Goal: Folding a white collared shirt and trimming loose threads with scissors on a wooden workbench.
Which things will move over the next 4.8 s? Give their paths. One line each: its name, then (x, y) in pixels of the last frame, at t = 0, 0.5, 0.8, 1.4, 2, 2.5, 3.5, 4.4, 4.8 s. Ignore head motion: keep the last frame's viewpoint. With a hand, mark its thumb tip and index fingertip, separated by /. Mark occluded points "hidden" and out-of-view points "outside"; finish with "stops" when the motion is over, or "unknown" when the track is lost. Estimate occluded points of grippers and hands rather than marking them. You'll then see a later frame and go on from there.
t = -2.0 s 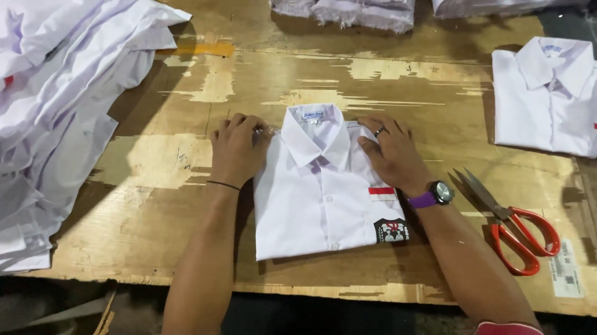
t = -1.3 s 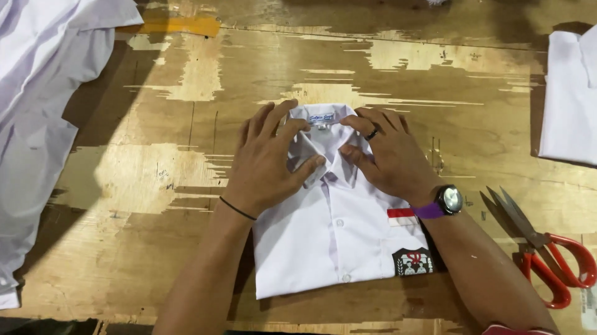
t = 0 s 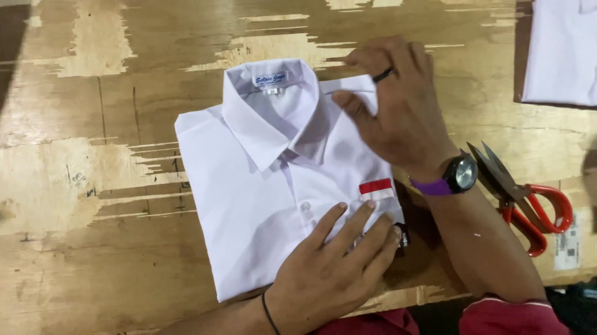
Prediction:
folded white collared shirt: (294, 181) (292, 182) (293, 180) (296, 173) (291, 171) (287, 170) (288, 169) (295, 173) (295, 173)
red-handled scissors: (519, 195) (519, 195) (519, 195) (519, 192) (526, 203) (455, 237) (425, 218) (456, 230) (482, 233)
left hand: (384, 251)/(394, 233) (385, 267)/(395, 233) (402, 277)/(405, 234) (349, 211)/(357, 204) (348, 206)/(353, 210) (333, 210)/(350, 211) (339, 211)/(351, 212) (339, 233)/(344, 239) (264, 311)/(262, 317)
right hand: (340, 99)/(350, 63) (342, 77)/(357, 76) (337, 77)/(350, 79) (523, 199)/(529, 183) (519, 230)/(536, 195) (472, 281)/(458, 217) (460, 244)/(425, 197) (479, 262)/(466, 208) (475, 254)/(492, 223)

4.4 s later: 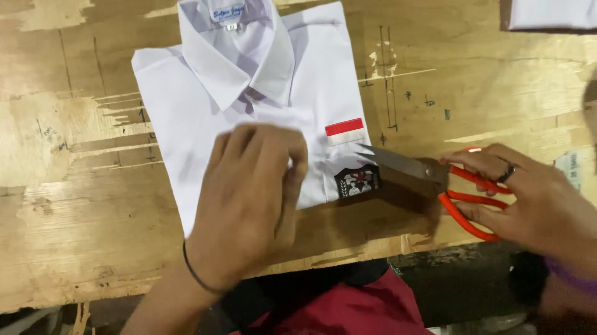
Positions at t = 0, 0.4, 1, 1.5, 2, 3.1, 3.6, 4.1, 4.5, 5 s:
folded white collared shirt: (259, 116) (259, 116) (259, 116) (259, 116) (259, 116) (292, 139) (297, 136) (290, 141) (283, 137) (280, 135)
red-handled scissors: (438, 177) (470, 182) (457, 187) (463, 192) (457, 187) (468, 151) (467, 159) (467, 159) (463, 148) (466, 146)
left hand: (293, 164)/(297, 169) (235, 258)/(236, 266) (153, 251)/(134, 243) outside outside (129, 147)/(127, 121) (161, 123)/(163, 129) (153, 131)/(143, 127) (307, 180)/(299, 169) (298, 168)/(297, 173)
right hand: (465, 211)/(448, 153) (462, 204)/(479, 169) (432, 213)/(453, 203) (438, 215)/(465, 179) (434, 214)/(464, 177) (454, 175)/(476, 143) (345, 216)/(363, 170) (313, 247)/(302, 211) (472, 195)/(491, 171) (445, 184)/(475, 158)

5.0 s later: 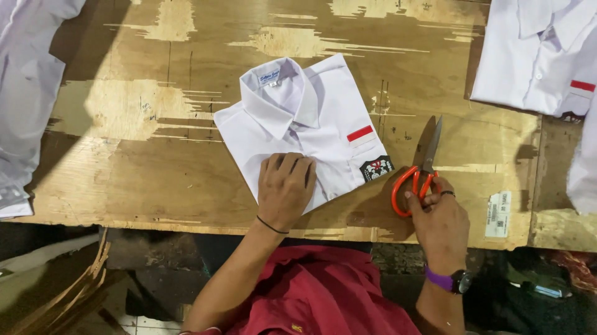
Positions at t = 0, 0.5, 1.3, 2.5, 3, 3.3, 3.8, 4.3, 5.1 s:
red-handled scissors: (426, 169) (376, 215) (343, 213) (343, 210) (343, 211) (342, 209) stops
left hand: (311, 160)/(310, 164) (303, 160)/(304, 168) (305, 172)/(306, 166) (306, 172)/(311, 167) (304, 173)/(311, 166) (304, 173)/(311, 165) (305, 172)/(310, 167) (306, 170)/(310, 166) (299, 176)/(310, 163)
right hand: (410, 195)/(435, 181) (401, 243)/(374, 233) (371, 229)/(337, 218) (368, 213)/(341, 224) (371, 219)/(337, 212) (374, 215)/(344, 219) (374, 205)/(352, 235) (370, 212)/(348, 231) (367, 215)/(336, 207)

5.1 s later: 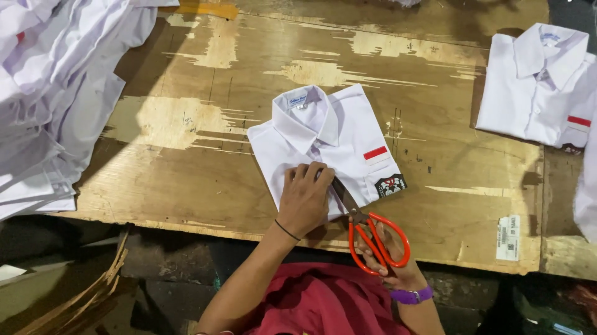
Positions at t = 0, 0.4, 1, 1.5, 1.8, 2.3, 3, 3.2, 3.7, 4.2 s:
red-handled scissors: (357, 215) (357, 215) (372, 230) (461, 220) (453, 221) (392, 238) (390, 231) stops
left hand: (319, 187)/(330, 175) (320, 186)/(330, 176) (304, 174)/(309, 181) (384, 245)/(403, 227) (359, 196)/(362, 180) (359, 179)/(358, 182) stops
right hand: (382, 226)/(352, 219) (381, 225)/(349, 221) (402, 240)/(359, 237) (482, 242)/(450, 223) (463, 243)/(449, 220) (413, 257)/(394, 236) (413, 246)/(384, 241) (411, 244)/(384, 249) (413, 244)/(389, 254) (412, 242)/(386, 243)

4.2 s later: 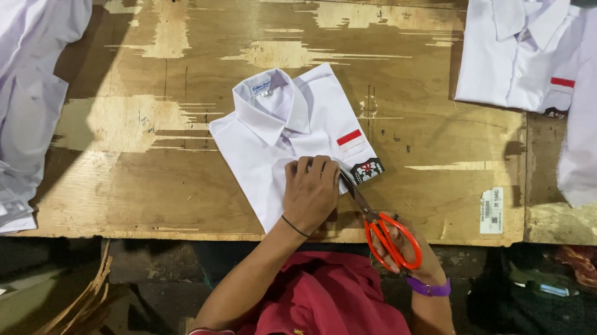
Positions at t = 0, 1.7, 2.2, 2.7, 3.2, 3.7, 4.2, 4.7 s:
folded white collared shirt: (294, 143) (306, 147) (306, 147) (306, 147) (304, 149) (290, 155) (282, 160) (282, 159)
red-handled scissors: (369, 215) (429, 188) (428, 188) (429, 185) (433, 174) stops
right hand: (393, 229)/(368, 231) (420, 200)/(436, 187) (416, 201)/(433, 196) (418, 199)/(433, 187) (428, 192)/(443, 210) (427, 191)/(444, 187) (425, 191)/(446, 177) (425, 192)/(443, 180)

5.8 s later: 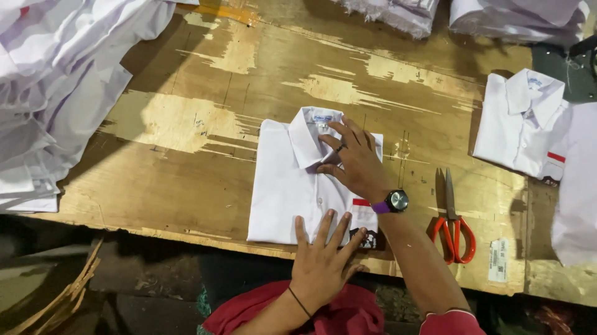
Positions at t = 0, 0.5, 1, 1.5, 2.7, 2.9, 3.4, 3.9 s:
folded white collared shirt: (315, 181) (316, 184) (315, 183) (318, 184) (320, 187) (328, 191) (340, 193) (334, 198)
left hand: (366, 265)/(366, 228) (342, 260)/(339, 223) (324, 251)/(320, 214) (287, 245)/(281, 209) (275, 215)/(266, 211) (301, 233)/(296, 231) (379, 271)/(366, 231) (300, 216)/(314, 191)
right hand: (318, 168)/(321, 139) (336, 202)/(351, 170) (330, 196)/(347, 163) (380, 206)/(382, 183) (369, 214)/(376, 200) (370, 213)/(368, 198) (361, 220)/(369, 200) (377, 220)/(364, 202)

